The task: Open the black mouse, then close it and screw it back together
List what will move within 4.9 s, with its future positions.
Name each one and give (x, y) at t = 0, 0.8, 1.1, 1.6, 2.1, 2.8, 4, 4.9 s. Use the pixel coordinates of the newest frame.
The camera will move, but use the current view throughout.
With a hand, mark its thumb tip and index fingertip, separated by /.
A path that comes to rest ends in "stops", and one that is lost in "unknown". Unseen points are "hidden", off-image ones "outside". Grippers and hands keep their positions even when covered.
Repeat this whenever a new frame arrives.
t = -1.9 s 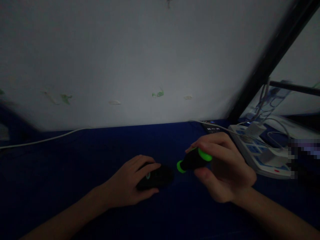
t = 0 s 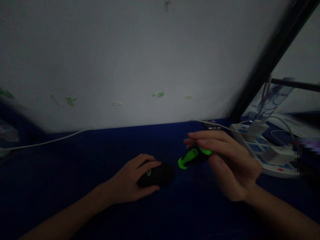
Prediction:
green and black screwdriver: (189, 159) (190, 158) (189, 157) (188, 155) (187, 155) (185, 147) (185, 155) (187, 153)
left hand: (157, 187)/(162, 165) (156, 187)/(161, 165) (156, 187)/(161, 164) (156, 187)/(161, 165) (157, 186)/(162, 165) (150, 180)/(158, 164) stops
right hand: (206, 158)/(197, 143) (208, 157)/(199, 147) (202, 157)/(197, 142) (204, 155)/(198, 139) (198, 158)/(197, 137) (190, 142)/(198, 122) (201, 159)/(196, 138) (191, 166)/(200, 138)

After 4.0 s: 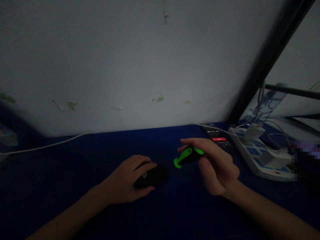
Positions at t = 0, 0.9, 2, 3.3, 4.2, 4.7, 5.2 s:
black computer mouse: (151, 176) (151, 175) (154, 178) (154, 179) (157, 173) (157, 172) (159, 166)
green and black screwdriver: (183, 159) (185, 157) (163, 151) (166, 147) (166, 147) (169, 143) (166, 144)
left hand: (150, 185)/(157, 167) (150, 185)/(157, 167) (152, 192)/(160, 168) (153, 175)/(153, 174) (152, 190)/(156, 161) (149, 185)/(154, 158) (152, 177)/(154, 157)
right hand: (199, 163)/(193, 143) (189, 170)/(198, 142) (168, 156)/(177, 148) (161, 202)/(150, 173) (164, 177)/(157, 159) (180, 147)/(175, 140) (178, 146)/(173, 138)

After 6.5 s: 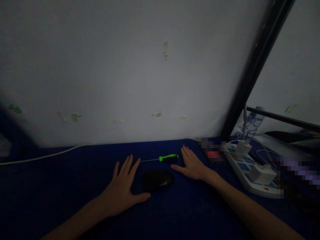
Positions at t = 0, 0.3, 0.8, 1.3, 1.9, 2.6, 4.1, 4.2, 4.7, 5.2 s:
black computer mouse: (157, 180) (157, 180) (155, 182) (152, 179) (150, 180) stops
green and black screwdriver: (163, 158) (163, 158) (163, 158) (162, 157) (163, 155) (176, 151) (183, 157) (183, 158) (183, 158) (183, 163)
left hand: (146, 195)/(141, 160) (149, 197)/(152, 169) (148, 196)/(153, 174) (144, 182)/(148, 179) (142, 169)/(136, 179) (147, 190)/(151, 170) (148, 190)/(151, 176) stops
right hand: (172, 167)/(181, 149) (171, 166)/(181, 149) (171, 166)/(175, 151) (172, 160)/(172, 154) (172, 157)/(172, 150) (184, 149)/(186, 137) (193, 150)/(192, 139) (190, 150)/(191, 140) (191, 149)/(192, 141) (193, 159)/(192, 149)

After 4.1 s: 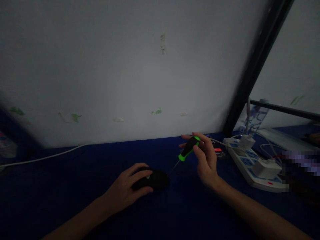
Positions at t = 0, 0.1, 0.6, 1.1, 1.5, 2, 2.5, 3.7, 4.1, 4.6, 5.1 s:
green and black screwdriver: (184, 154) (184, 154) (183, 155) (183, 160) (181, 161) (182, 161) (183, 159) stops
right hand: (193, 146)/(193, 135) (191, 146)/(192, 136) (192, 145)/(192, 137) (193, 156)/(192, 145) (190, 159)/(190, 144) (192, 157)/(190, 145) (195, 151)/(191, 143) (196, 147)/(191, 139) (197, 146)/(191, 140) (193, 149)/(191, 140) (196, 150)/(194, 140)

